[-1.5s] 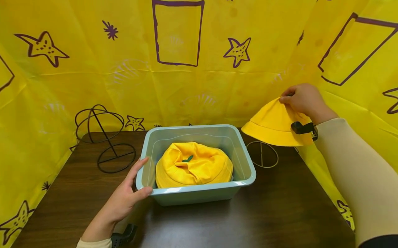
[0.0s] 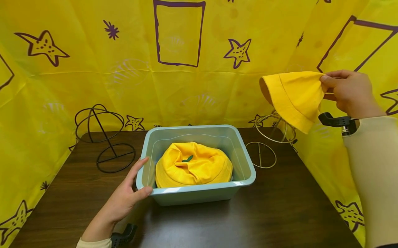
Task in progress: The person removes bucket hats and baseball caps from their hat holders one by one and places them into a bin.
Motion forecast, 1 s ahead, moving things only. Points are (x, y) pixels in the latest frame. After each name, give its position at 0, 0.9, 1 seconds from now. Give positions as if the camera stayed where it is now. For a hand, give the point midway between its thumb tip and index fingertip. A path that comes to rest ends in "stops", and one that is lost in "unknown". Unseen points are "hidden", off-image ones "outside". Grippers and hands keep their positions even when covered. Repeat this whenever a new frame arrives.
yellow bucket hat: (295, 97) (293, 56) (286, 55)
right hand: (321, 77) (335, 19) (329, 18)

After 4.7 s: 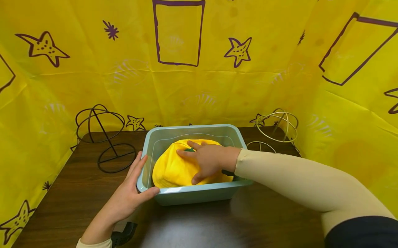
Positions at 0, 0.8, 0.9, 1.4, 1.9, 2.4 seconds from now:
right hand: (181, 167) (178, 173) stops

